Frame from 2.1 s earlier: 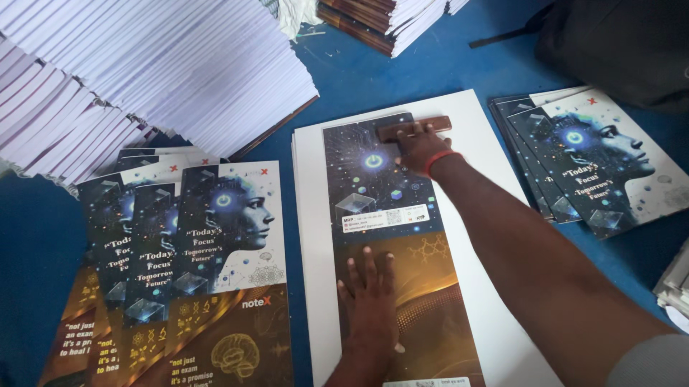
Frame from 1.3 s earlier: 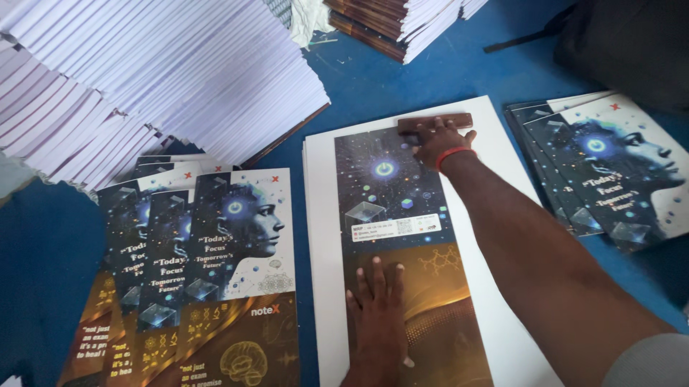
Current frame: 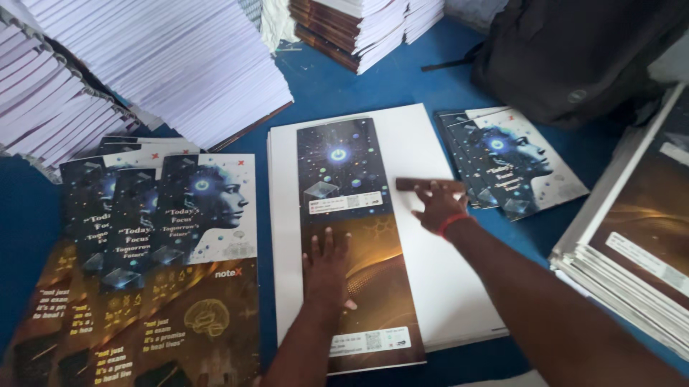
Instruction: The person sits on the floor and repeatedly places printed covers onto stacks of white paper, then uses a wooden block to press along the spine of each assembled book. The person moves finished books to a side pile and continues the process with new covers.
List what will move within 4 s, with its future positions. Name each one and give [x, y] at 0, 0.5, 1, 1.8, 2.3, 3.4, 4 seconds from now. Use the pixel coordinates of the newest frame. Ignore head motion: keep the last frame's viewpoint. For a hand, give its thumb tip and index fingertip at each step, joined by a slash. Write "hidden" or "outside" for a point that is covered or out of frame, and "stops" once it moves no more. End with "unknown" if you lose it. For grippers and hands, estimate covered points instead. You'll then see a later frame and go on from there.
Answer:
brown wooden block: [430, 186] [452, 230] [546, 297] stops
printed notebook cover sheet: [353, 231] [353, 231] [361, 241] [354, 237] [296, 241] [175, 315] [176, 293]
left hand: [353, 309]/[345, 235] [359, 305]/[345, 273] [386, 329]/[366, 299] [406, 282]/[390, 252] [312, 270]/[291, 224] [135, 368]/[120, 354] [346, 309]/[327, 275]
right hand: [412, 214]/[417, 188] [430, 268]/[442, 233] [433, 310]/[444, 296] [403, 317]/[401, 277] [367, 345]/[364, 309] [438, 321]/[441, 293] [452, 288]/[462, 257]

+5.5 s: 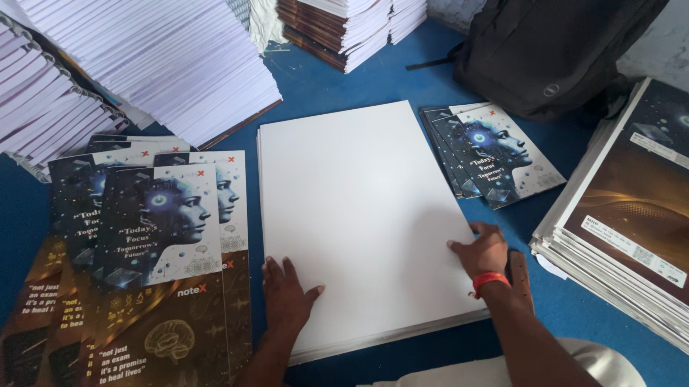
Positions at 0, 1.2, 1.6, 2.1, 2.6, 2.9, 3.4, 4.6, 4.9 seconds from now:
printed notebook cover sheet: [366, 221] [377, 212] [378, 212] [369, 222] [368, 225] [369, 224] [368, 224] [364, 226] [363, 227]
left hand: [322, 286]/[283, 258] [333, 276]/[324, 253] [314, 272]/[310, 250] [315, 258]/[312, 247] [317, 256]/[312, 247] [317, 255]/[312, 246] [334, 270]/[328, 244] [343, 270]/[329, 220] [341, 271]/[330, 222]
right hand: [450, 243]/[470, 228] [373, 223]/[353, 194] [343, 219]/[359, 178] [340, 245]/[350, 190] [335, 253]/[342, 201] [338, 253]/[344, 202] [338, 253]/[345, 204] [366, 235]/[365, 207] [408, 232]/[410, 208]

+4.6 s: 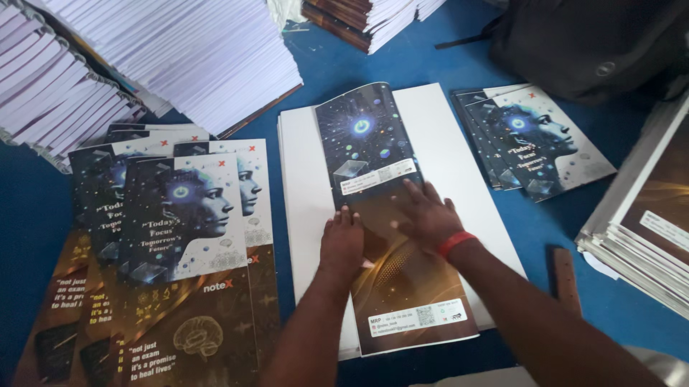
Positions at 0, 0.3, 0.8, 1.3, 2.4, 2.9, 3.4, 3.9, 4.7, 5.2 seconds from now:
brown wooden block: [566, 283] [566, 283] [542, 252] [518, 220] [421, 185] [425, 202] [429, 219] [435, 239] [442, 265] [448, 286]
left hand: [370, 264]/[354, 212] [367, 266]/[355, 214] [366, 267]/[356, 215] [365, 265]/[354, 214] [365, 261]/[364, 207] [363, 248]/[362, 206] [360, 256]/[362, 207] [354, 236]/[362, 208] [356, 239]/[363, 208] [357, 242]/[360, 208]
right hand: [395, 229]/[393, 198] [441, 225]/[441, 198] [547, 275]/[548, 250] [518, 225]/[503, 213] [406, 199]/[399, 188] [416, 220]/[403, 201] [419, 234]/[406, 213] [422, 256]/[410, 232] [424, 286]/[415, 263] [435, 303]/[420, 286]

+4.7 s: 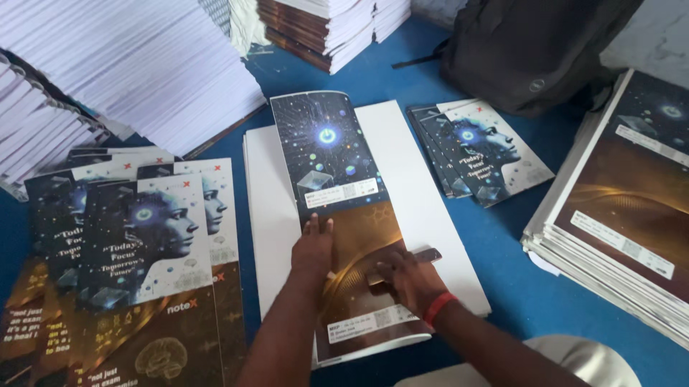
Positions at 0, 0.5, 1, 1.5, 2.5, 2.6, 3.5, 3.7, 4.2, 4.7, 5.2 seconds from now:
brown wooden block: [405, 267] [412, 287] [419, 316] [423, 325] [381, 261] [381, 257] [370, 202] [369, 200] [365, 194] [363, 183] [361, 174]
left hand: [325, 247]/[331, 216] [326, 250]/[329, 216] [330, 274]/[329, 216] [332, 270]/[332, 214] [325, 284]/[321, 231] [325, 285]/[320, 233] [327, 250]/[319, 230] [329, 250]/[320, 230] [333, 250]/[336, 222] [327, 260]/[337, 220] [329, 266]/[338, 217]
right hand: [390, 288]/[380, 266] [402, 305]/[387, 289] [406, 330]/[394, 319] [414, 345]/[400, 329] [376, 303]/[370, 264] [377, 294]/[370, 259] [361, 235]/[360, 202] [361, 230]/[359, 199] [358, 224]/[356, 193] [355, 211]/[352, 183] [352, 200]/[351, 173]

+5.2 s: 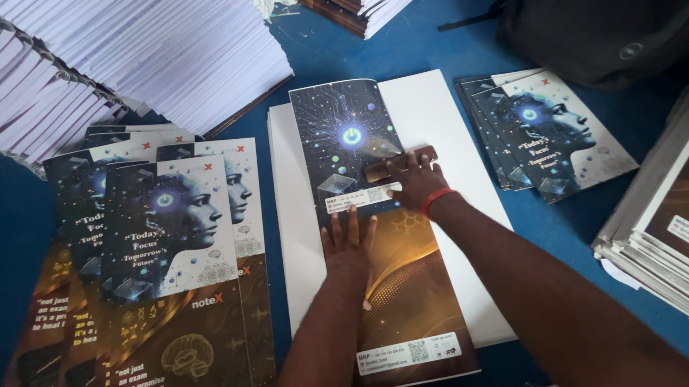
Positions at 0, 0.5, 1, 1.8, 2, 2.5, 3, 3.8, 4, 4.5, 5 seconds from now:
brown wooden block: [401, 164] [398, 153] [394, 138] [390, 119] [390, 114] [384, 102] [427, 107] [492, 185] [512, 208] [569, 277] [569, 277]
printed notebook cover sheet: [377, 226] [378, 229] [380, 230] [384, 231] [385, 230] [384, 230] [380, 227] [380, 227] [368, 235] [377, 239] [336, 272]
left hand: [362, 270]/[373, 215] [366, 302]/[373, 220] [370, 279]/[377, 213] [364, 276]/[377, 216] [367, 281]/[376, 216] [365, 280]/[373, 213] [366, 277]/[373, 212] [370, 309]/[375, 248] [374, 322]/[368, 273] [434, 326]/[409, 302] [326, 311]/[305, 296]
right hand: [389, 194]/[388, 163] [386, 182]/[386, 151] [382, 163]/[383, 135] [379, 142]/[380, 117] [378, 137]/[379, 111] [372, 125]/[374, 99] [399, 125]/[418, 109] [495, 231]/[502, 230] [479, 257]/[486, 254] [435, 326]/[444, 285] outside/[368, 383]

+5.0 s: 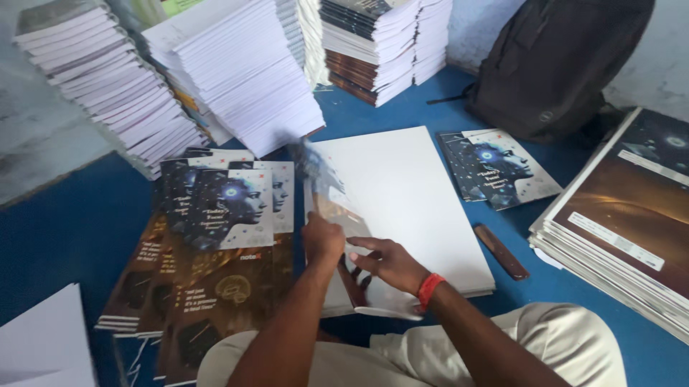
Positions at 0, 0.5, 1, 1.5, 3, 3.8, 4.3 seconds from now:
printed notebook cover sheet: [339, 231] [261, 239] [226, 249] [234, 251] stops
left hand: [330, 223]/[319, 219] [235, 238]/[219, 224] [214, 228]/[184, 214] [362, 255]/[345, 229] [354, 284]/[319, 257] [330, 274]/[307, 263] [319, 274]/[300, 277]
right hand: [351, 258]/[349, 242] [390, 251]/[390, 242] [426, 254]/[426, 246] [423, 257]/[425, 249] [463, 253]/[487, 231] [464, 264]/[484, 248] [464, 264]/[485, 254]

